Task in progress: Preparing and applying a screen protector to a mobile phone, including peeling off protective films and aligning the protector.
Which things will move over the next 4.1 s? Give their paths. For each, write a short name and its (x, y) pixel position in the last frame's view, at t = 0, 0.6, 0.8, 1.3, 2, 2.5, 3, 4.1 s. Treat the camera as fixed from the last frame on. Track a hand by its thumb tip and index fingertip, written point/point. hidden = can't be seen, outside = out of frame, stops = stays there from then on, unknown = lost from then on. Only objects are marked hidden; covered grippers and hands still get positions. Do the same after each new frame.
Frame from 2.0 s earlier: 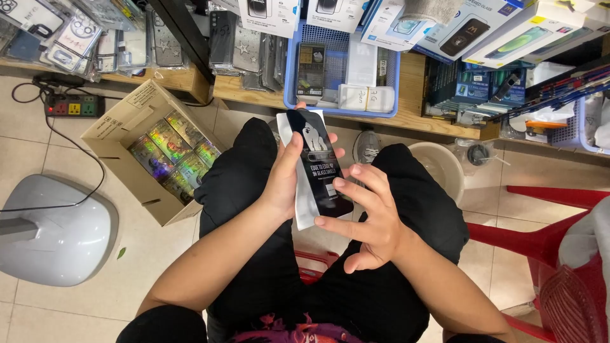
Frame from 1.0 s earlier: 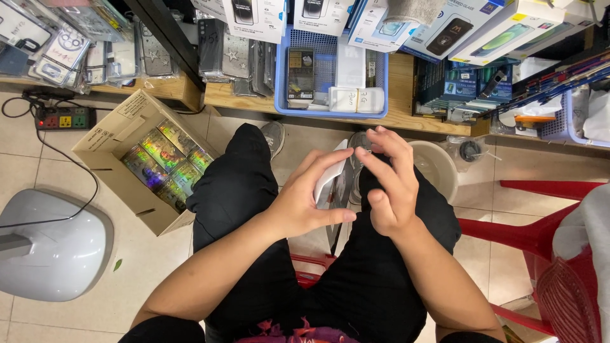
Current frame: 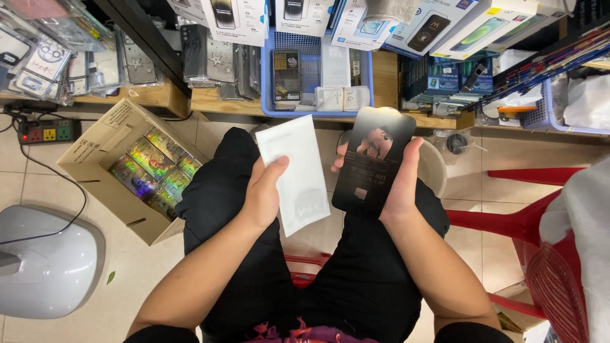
black glass screen protector: (373, 162) (373, 171) (372, 171) (366, 174) (365, 176) (371, 180) (388, 168) (375, 172)
white paper sleeve: (295, 175) (299, 179) (300, 179) (302, 182) (297, 182) (304, 185) (317, 169) (323, 174)
left hand: (293, 160)/(288, 136) (298, 159)/(306, 144) (297, 159)/(309, 147) (298, 163)/(316, 154) (288, 164)/(304, 149) (296, 159)/(314, 162) (313, 169)/(315, 171) (311, 174)/(322, 171)
right hand: (421, 139)/(354, 143) (420, 146)/(358, 143) (419, 147)/(359, 145) (413, 146)/(355, 155) (408, 150)/(353, 153) (421, 159)/(357, 165) (436, 179)/(390, 115) (408, 183)/(385, 119)

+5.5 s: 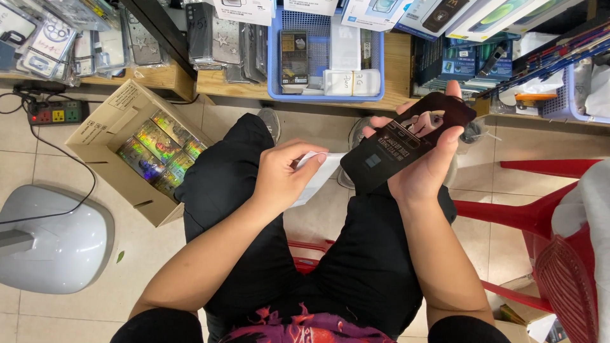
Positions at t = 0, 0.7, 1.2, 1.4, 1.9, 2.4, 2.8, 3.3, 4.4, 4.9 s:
black glass screen protector: (406, 141) (392, 138) (359, 143) (334, 138) hidden hidden hidden hidden hidden hidden
white paper sleeve: (317, 175) (326, 167) (330, 165) (318, 181) (316, 190) (320, 187) (318, 181) (299, 156) (328, 195) (301, 171)
left hand: (322, 154)/(328, 153) (330, 158)/(338, 160) (336, 160)/(344, 154) (321, 152)/(328, 152) (318, 144)/(328, 140) (332, 162)/(331, 158) (324, 152)/(320, 149) (270, 97)/(275, 125) (336, 154)/(325, 174) (292, 139)/(291, 160)
right hand: (458, 131)/(451, 84) (430, 121)/(433, 103) (355, 150)/(391, 106) (344, 143)/(341, 118) (331, 164)/(329, 142) (341, 154)/(338, 140) (335, 154)/(338, 129) (294, 202)/(302, 221) (351, 137)/(340, 146) (319, 201)/(318, 210)

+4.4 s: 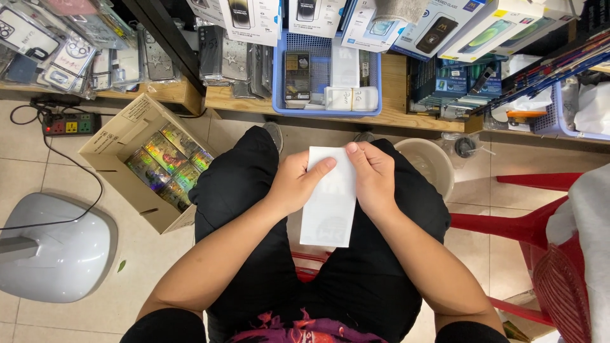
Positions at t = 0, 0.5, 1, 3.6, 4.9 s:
white paper sleeve: (330, 196) (305, 189) (299, 218) (284, 32) (287, 24)
left hand: (336, 157)/(327, 177) (297, 144)/(296, 164) (274, 141)/(286, 134) (219, 161)/(226, 173) unknown
right hand: (351, 144)/(340, 152) (321, 203)/(320, 211) (329, 207)/(325, 218) (297, 86)/(293, 79) (347, 78)/(364, 68)

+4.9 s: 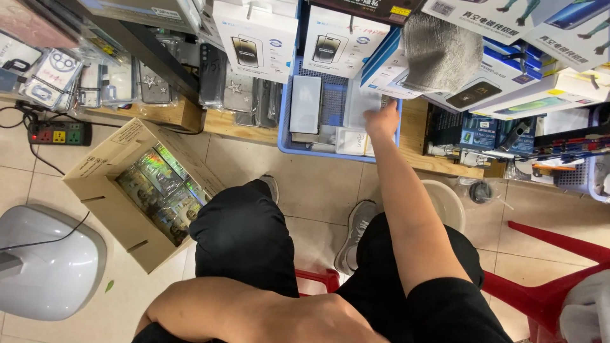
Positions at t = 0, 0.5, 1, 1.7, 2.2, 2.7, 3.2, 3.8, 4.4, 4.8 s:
white paper sleeve: (359, 107) (367, 105) (350, 130) (377, 111) (361, 132) (356, 156) (360, 160) (362, 155) (418, 240) (406, 241)
black glass screen protector: hidden hidden hidden hidden hidden hidden (368, 83) (378, 72) (442, 157) (449, 151)
right hand: (366, 116)/(386, 107) (382, 117)/(387, 116) (371, 151)/(365, 152) (396, 152)/(388, 145) (371, 168)/(358, 169) (340, 190)/(336, 202) (337, 193)/(330, 199) (361, 181)/(350, 179) (492, 165)/(425, 115) (521, 134)/(449, 97)

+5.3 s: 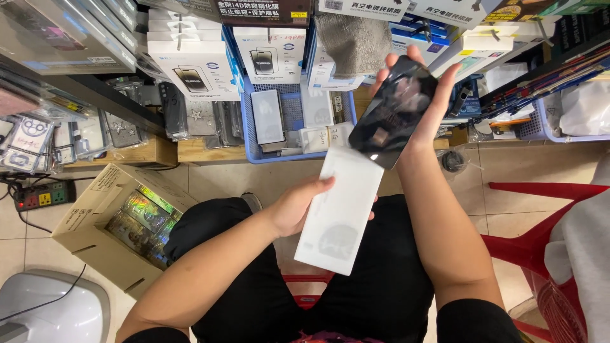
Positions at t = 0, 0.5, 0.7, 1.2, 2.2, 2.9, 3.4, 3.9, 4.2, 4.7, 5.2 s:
white paper sleeve: (339, 211) (307, 201) (304, 206) (280, 167) (272, 201) (323, 208) (278, 210) (305, 219) (306, 222) (307, 227) (276, 208)
black glass screen protector: (393, 111) (340, 178) (331, 176) (309, 172) (260, 141) (299, 172) (268, 149) (290, 163) (265, 142) (298, 174) (268, 145)
left hand: (336, 178)/(369, 183) (300, 153)/(335, 153) (310, 153)/(352, 159) (282, 136)/(329, 138) (223, 110)/(274, 102) (273, 130)/(322, 138) (232, 110)/(286, 108) (268, 127)/(309, 132) (226, 113)/(286, 108) (275, 141)/(322, 145) (228, 114)/(290, 111)
right hand: (456, 66)/(408, 52) (353, 106)/(325, 115) (343, 112)/(328, 119) (350, 127)/(323, 94) (286, 237)/(254, 196) (328, 150)/(306, 102) (288, 225)/(259, 186) (318, 165)/(300, 107) (277, 248)/(242, 207) (321, 162)/(301, 107) (273, 234)/(244, 193)

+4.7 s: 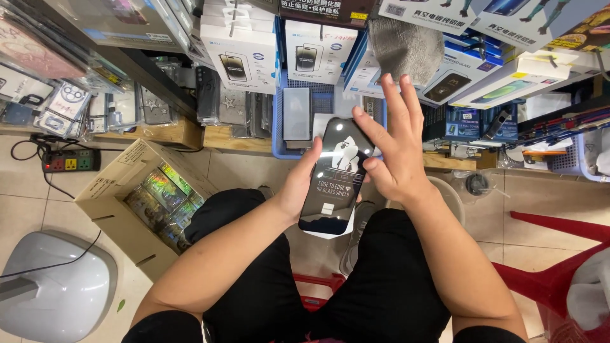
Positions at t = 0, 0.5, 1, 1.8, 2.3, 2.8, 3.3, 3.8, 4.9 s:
white paper sleeve: (338, 232) (308, 208) (326, 134) (300, 122) (340, 172) (315, 151) (286, 174) (310, 166) (298, 165)
black glass screen protector: (335, 176) (308, 144) (338, 181) (331, 165) (306, 142) (274, 125) (287, 128) (276, 126) (316, 143)
left hand: (319, 140)/(363, 150) (274, 107)/(335, 113) (320, 143)/(357, 154) (309, 124)/(350, 126) (280, 101)/(325, 97) (237, 93)/(281, 81) (246, 98)/(284, 90) (228, 98)/(280, 89) (288, 108)/(310, 105)
right hand: (366, 168)/(352, 110) (304, 233)/(280, 189) (344, 186)/(329, 128) (357, 156)/(359, 98) (355, 168)/(332, 123) (349, 199)/(313, 157) (319, 237)/(296, 188) (340, 218)/(322, 166) (329, 245)/(304, 196)

